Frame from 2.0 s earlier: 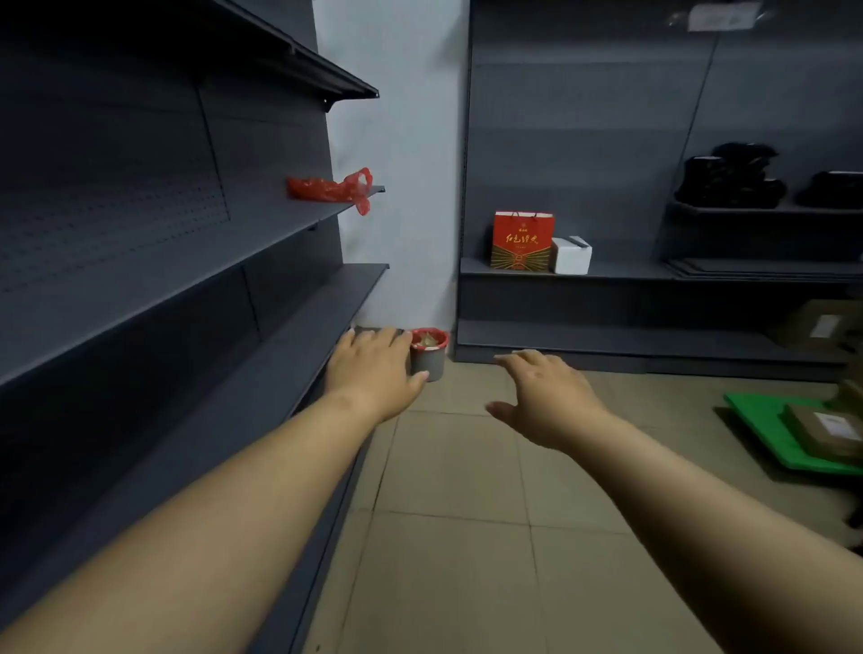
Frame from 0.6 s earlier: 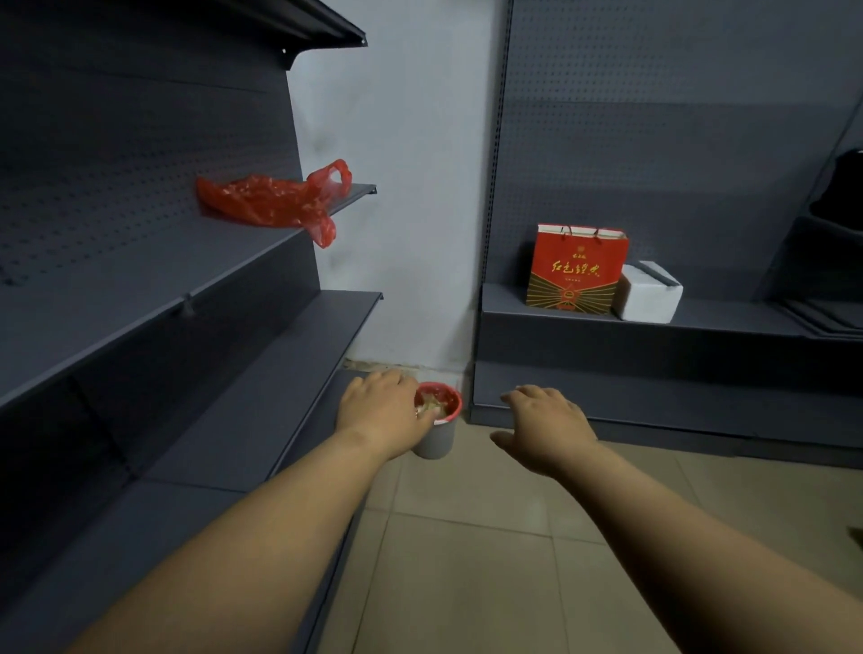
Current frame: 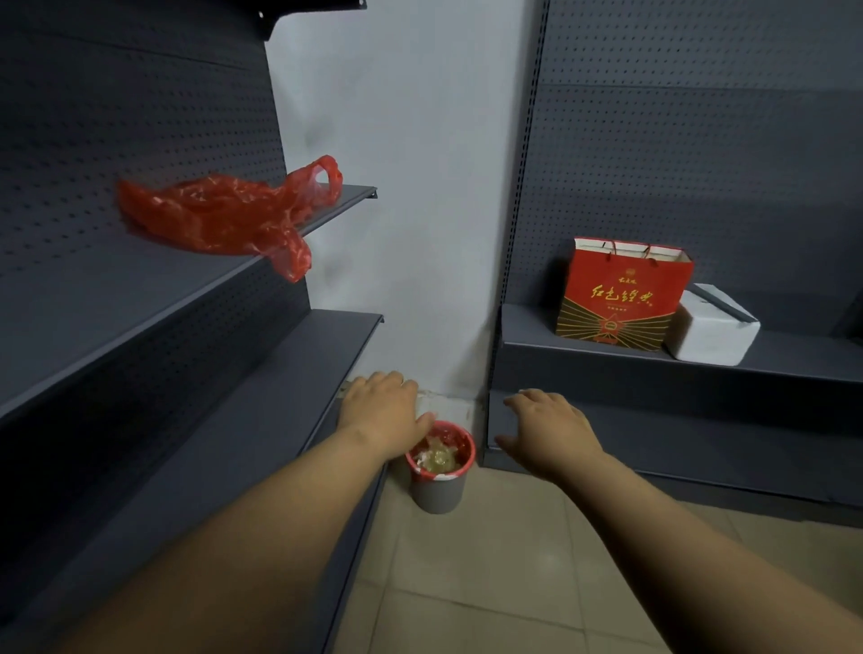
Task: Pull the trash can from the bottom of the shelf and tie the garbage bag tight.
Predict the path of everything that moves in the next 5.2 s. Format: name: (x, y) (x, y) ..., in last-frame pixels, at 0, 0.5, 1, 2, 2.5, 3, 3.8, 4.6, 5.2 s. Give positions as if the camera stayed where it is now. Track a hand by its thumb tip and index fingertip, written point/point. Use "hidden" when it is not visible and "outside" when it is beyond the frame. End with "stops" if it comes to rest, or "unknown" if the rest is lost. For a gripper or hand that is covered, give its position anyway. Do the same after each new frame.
gray trash can: (438, 480) (438, 480) (438, 480) (438, 480) (440, 470) (442, 458) (450, 424) stops
filled red garbage bag: (441, 452) (441, 452) (441, 452) (441, 452) (441, 457) (442, 450) (443, 431) (446, 427) (452, 425)
left hand: (435, 409)/(410, 392) (436, 336)/(422, 331) (438, 326)/(425, 326) (408, 418)/(403, 429) unknown
right hand: (491, 433)/(504, 393) (479, 350)/(489, 335) (472, 334)/(474, 325) (464, 416)/(468, 419) (468, 445)/(467, 452) (469, 446)/(469, 447) (456, 397)/(458, 399) (455, 396)/(459, 400) (446, 394)/(449, 398)

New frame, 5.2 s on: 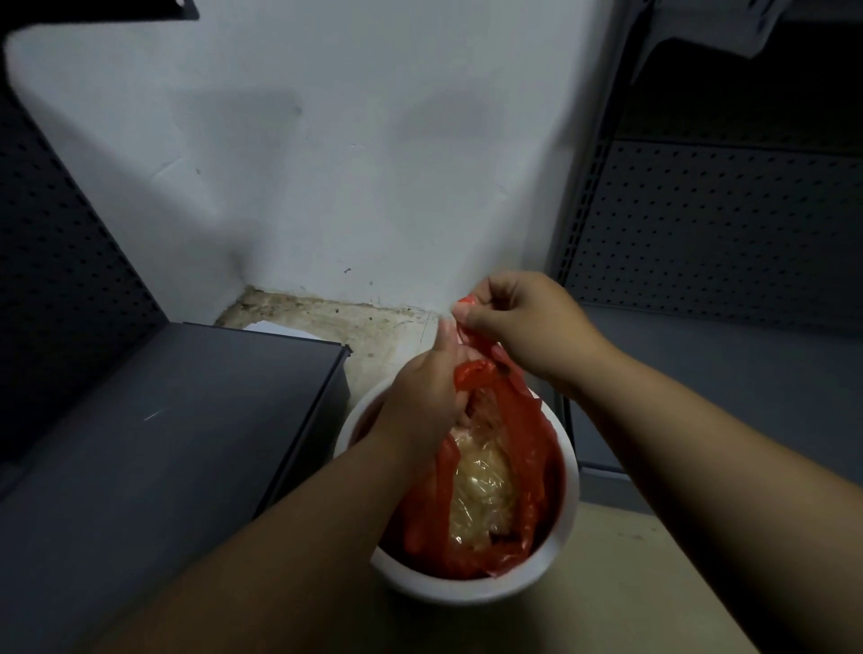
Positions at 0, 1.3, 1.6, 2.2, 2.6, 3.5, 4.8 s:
filled red garbage bag: (479, 472) (463, 481) (466, 486) (468, 476) (467, 482) (470, 463) (469, 476)
left hand: (450, 314)/(494, 378) (471, 389)/(472, 421) (463, 396)/(449, 410) (407, 397)/(408, 407) (419, 354)/(442, 371) (451, 366)/(469, 387) (458, 381)/(470, 367)
right hand: (447, 303)/(461, 323) (483, 401)/(488, 392) (464, 400)/(452, 382) (531, 421)/(545, 436) (498, 366)/(486, 382) (515, 334)/(517, 360) (473, 430)/(465, 436)

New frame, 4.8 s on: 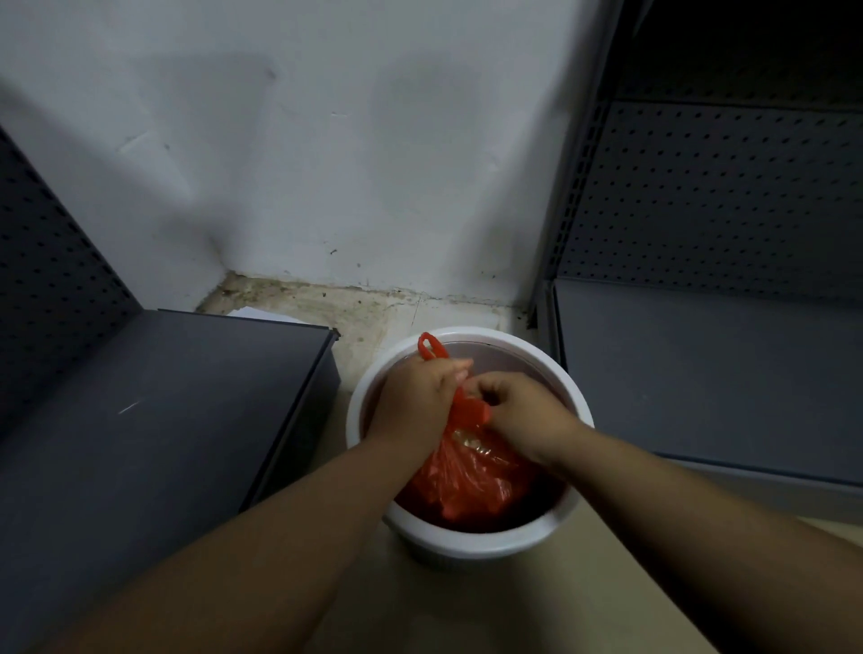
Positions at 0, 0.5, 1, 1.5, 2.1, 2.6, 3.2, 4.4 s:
filled red garbage bag: (469, 463) (470, 461) (465, 460) (466, 457) (460, 456) (460, 448) (451, 445) outside
left hand: (454, 362)/(467, 346) (450, 362)/(467, 365) (448, 365)/(454, 365) (461, 389)/(472, 383) (463, 390)/(466, 414) (432, 387)/(441, 384) (419, 310)/(428, 297) outside
right hand: (471, 413)/(463, 420) (444, 389)/(453, 387) (452, 411)/(453, 411) (471, 387)/(469, 395) (451, 406)/(470, 395) (480, 431)/(479, 427) (460, 412)/(449, 407) outside

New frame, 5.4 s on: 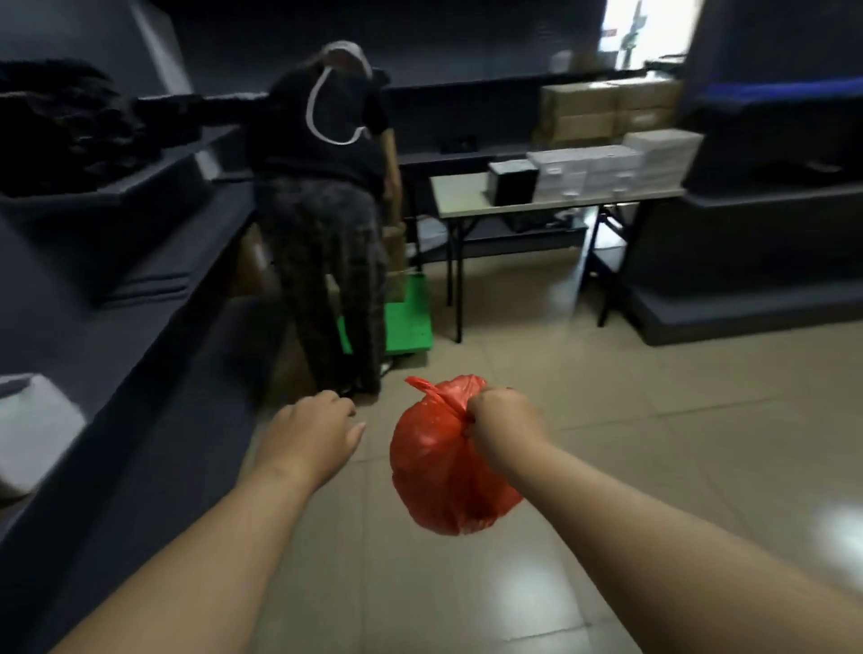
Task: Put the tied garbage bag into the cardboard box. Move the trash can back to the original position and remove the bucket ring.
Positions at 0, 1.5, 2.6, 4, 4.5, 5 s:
filled red garbage bag: (449, 458) outside outside hidden hidden hidden
left hand: (366, 413)/(357, 402) outside outside unknown
right hand: (478, 419)/(472, 421) outside outside unknown

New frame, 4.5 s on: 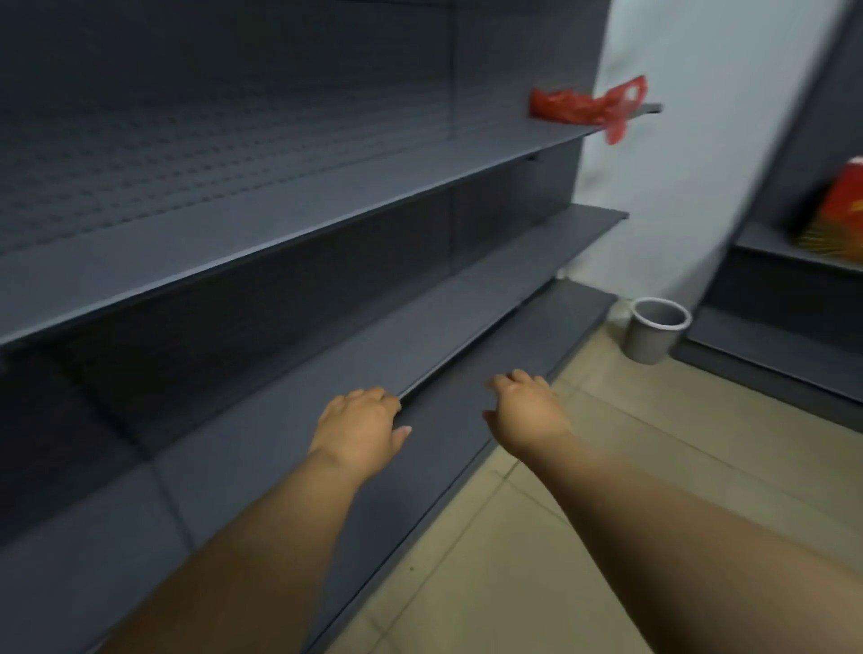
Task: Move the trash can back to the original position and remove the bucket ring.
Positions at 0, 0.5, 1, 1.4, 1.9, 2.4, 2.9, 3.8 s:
left hand: (410, 420)/(398, 402) (559, 299)/(552, 290) (625, 266)/(623, 260) (680, 233)/(674, 230) (689, 217)/(685, 215) (682, 227)/(676, 227) (667, 276)/(663, 275) (641, 318)/(641, 306)
right hand: (484, 406)/(490, 380) (618, 314)/(630, 302) (673, 285)/(687, 277) (719, 244)/(728, 239) (726, 228)/(731, 227) (705, 238)/(707, 238) (687, 287)/(691, 287) (683, 323)/(687, 320)

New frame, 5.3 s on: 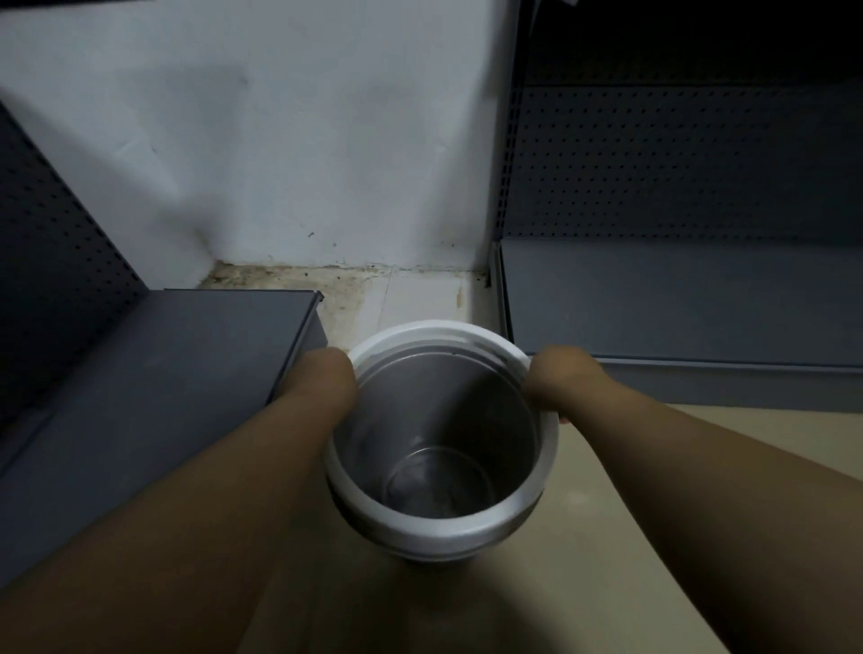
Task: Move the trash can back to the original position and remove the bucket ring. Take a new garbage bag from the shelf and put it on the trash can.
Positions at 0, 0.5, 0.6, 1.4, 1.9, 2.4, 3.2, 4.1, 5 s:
white bucket ring: (441, 429) (559, 312) (604, 317) (625, 477) (617, 463) (617, 463) (617, 463) hidden hidden
left hand: (336, 389)/(330, 379) (454, 271)/(433, 266) (482, 281)/(458, 270) (498, 325)/(474, 313) (480, 332)/(459, 321) (447, 291)/(423, 282) unknown
right hand: (528, 389)/(537, 388) (657, 332)/(662, 325) (694, 349)/(697, 344) (688, 512)/(697, 512) (657, 480)/(671, 467) (592, 353)/(598, 315) unknown

